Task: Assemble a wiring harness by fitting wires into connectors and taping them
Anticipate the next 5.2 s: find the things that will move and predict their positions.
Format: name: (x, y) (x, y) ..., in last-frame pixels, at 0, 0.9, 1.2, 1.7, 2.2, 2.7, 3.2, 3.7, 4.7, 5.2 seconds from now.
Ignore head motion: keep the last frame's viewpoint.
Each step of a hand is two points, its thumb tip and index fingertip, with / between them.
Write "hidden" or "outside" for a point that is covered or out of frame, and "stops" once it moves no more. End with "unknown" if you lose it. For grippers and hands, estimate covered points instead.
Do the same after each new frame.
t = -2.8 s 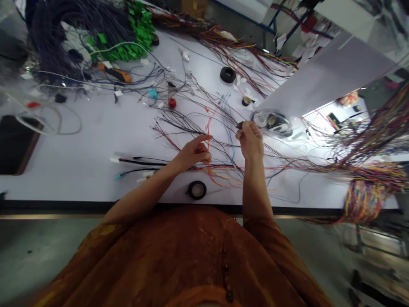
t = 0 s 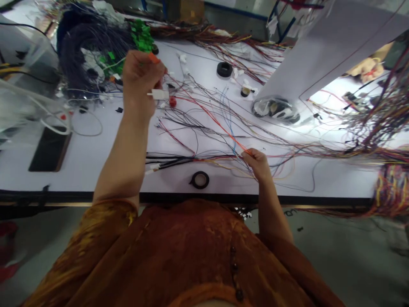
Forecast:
wire with orange connector: (178, 88) (182, 127) (177, 130) (180, 126) (191, 116) (165, 115) (161, 164) (168, 166) (168, 159) (151, 149)
orange wires with white connector: (206, 111) (225, 134) (214, 137) (215, 141) (222, 140) (255, 123) (236, 118) (189, 126) stops
left hand: (168, 66)/(151, 60) (158, 122)/(144, 108) (233, 166)/(230, 163) (204, 129)/(205, 127) (208, 126)/(213, 125) (156, 107)/(158, 107) (141, 163)/(147, 162) (143, 161)/(147, 171) (156, 155)/(158, 158) (140, 144)/(147, 148)
right hand: (243, 153)/(243, 159) (266, 137)/(261, 145) (250, 145)/(246, 151) (230, 161)/(229, 167) (241, 157)/(238, 155) (259, 152)/(262, 156) (260, 147)/(266, 148) (245, 153)/(246, 150) (189, 130)/(190, 129) (147, 134)/(152, 141)

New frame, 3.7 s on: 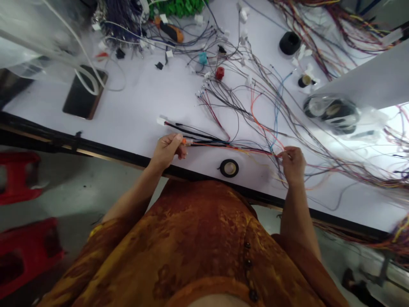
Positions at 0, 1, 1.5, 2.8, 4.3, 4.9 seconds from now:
black tape roll: (229, 168) (229, 168) (229, 168) (229, 168) (227, 168) (185, 109)
wire with orange connector: (201, 145) (206, 138) (197, 123) (192, 130) (176, 119) (170, 107)
left hand: (185, 133)/(183, 145) (196, 130)/(196, 134) (190, 114)/(191, 120) (189, 123)/(189, 131) (157, 105)/(161, 111) (163, 97)/(165, 106)
right hand: (284, 154)/(285, 150) (242, 112)/(238, 111) (206, 105)/(205, 114) (197, 129)/(199, 136) (231, 165)/(231, 161) (182, 105)/(184, 99)

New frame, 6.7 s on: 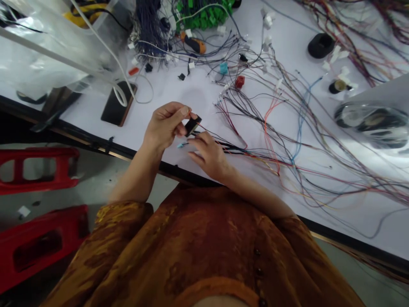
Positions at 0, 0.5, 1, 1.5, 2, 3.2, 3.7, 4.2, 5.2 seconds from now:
black tape roll: (193, 126) (210, 133) (219, 127) (210, 148) (223, 137) (234, 142) (224, 143) (231, 157) (242, 180)
wire with orange connector: (195, 118) (193, 121) (196, 123) (193, 122) (199, 122) (200, 122) (196, 128) (189, 130) (192, 137)
left hand: (190, 106)/(188, 113) (186, 109)/(185, 116) (185, 113)/(187, 119) (203, 120)/(204, 127) (206, 122)/(206, 128) (223, 135)/(220, 136) (221, 139)/(215, 142) (207, 131)/(206, 135) unknown
right hand: (190, 146)/(191, 138) (206, 139)/(204, 128) (220, 121)/(221, 116) (207, 152)/(210, 137) (233, 134)/(231, 132) (229, 141)/(235, 128) (220, 142)/(218, 139) (224, 178)/(226, 178) (203, 144)/(202, 144)

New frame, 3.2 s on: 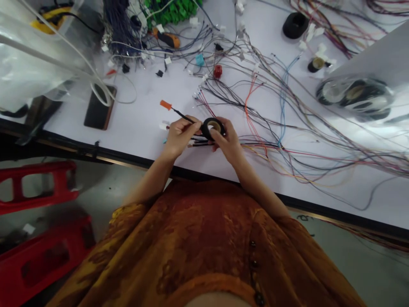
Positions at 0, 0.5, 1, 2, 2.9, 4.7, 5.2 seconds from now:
black tape roll: (213, 130) (203, 131) (213, 145) (229, 167) stops
wire with orange connector: (178, 113) (174, 120) (170, 124) (178, 132) stops
wiring harness with black taped branches: (243, 144) (243, 144) (243, 144) (233, 143) stops
left hand: (202, 124)/(200, 126) (199, 127)/(196, 133) (187, 122)/(188, 127) unknown
right hand: (209, 129)/(215, 117) (201, 132)/(199, 129) (212, 168)/(214, 168) (187, 137)/(187, 137) (273, 154)/(270, 152) outside (307, 141)/(299, 144)

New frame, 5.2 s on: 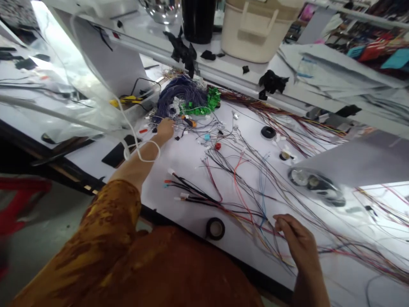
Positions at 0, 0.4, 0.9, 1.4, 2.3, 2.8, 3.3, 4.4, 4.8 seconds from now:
white connector with purple and white wires: hidden (176, 121) (191, 137) (158, 121) (203, 151) (296, 167) hidden (204, 227) (220, 230)
left hand: (173, 127)/(175, 125) (176, 127)/(172, 124) (189, 139)/(189, 138) (151, 126)/(148, 124) (195, 153)/(195, 148) (221, 158)/(223, 146) (241, 207)/(249, 190) (197, 210)/(206, 205) (228, 202)/(234, 202)
right hand: (278, 218)/(274, 219) (263, 211)/(259, 213) (248, 207)/(244, 210) (240, 204)/(236, 208) (214, 152)/(210, 154) (274, 155)/(264, 149) unknown

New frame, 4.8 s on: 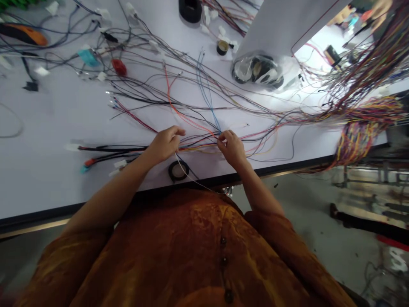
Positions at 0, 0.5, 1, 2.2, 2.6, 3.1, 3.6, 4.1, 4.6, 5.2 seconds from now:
white connector with purple and white wires: (184, 169) (189, 165) (204, 152) (207, 159) (200, 150) (158, 150) (115, 174) (108, 166) (115, 163) (121, 162)
left hand: (178, 140)/(186, 136) (188, 137)/(193, 133) (200, 129)/(198, 125) (204, 141)/(216, 132) (192, 129)/(204, 117) (146, 101)/(151, 99) (81, 157)/(94, 145) (64, 161)/(74, 169) (74, 153)/(83, 166) (77, 152)/(90, 168)
right hand: (219, 141)/(218, 142) (223, 137)/(224, 136) (225, 135)/(223, 135) (218, 134)/(226, 138) (219, 133)/(225, 138) (220, 133)/(224, 134) (104, 123)/(108, 127) (12, 164)/(35, 167) (76, 168)/(97, 165) (81, 165)/(106, 166)

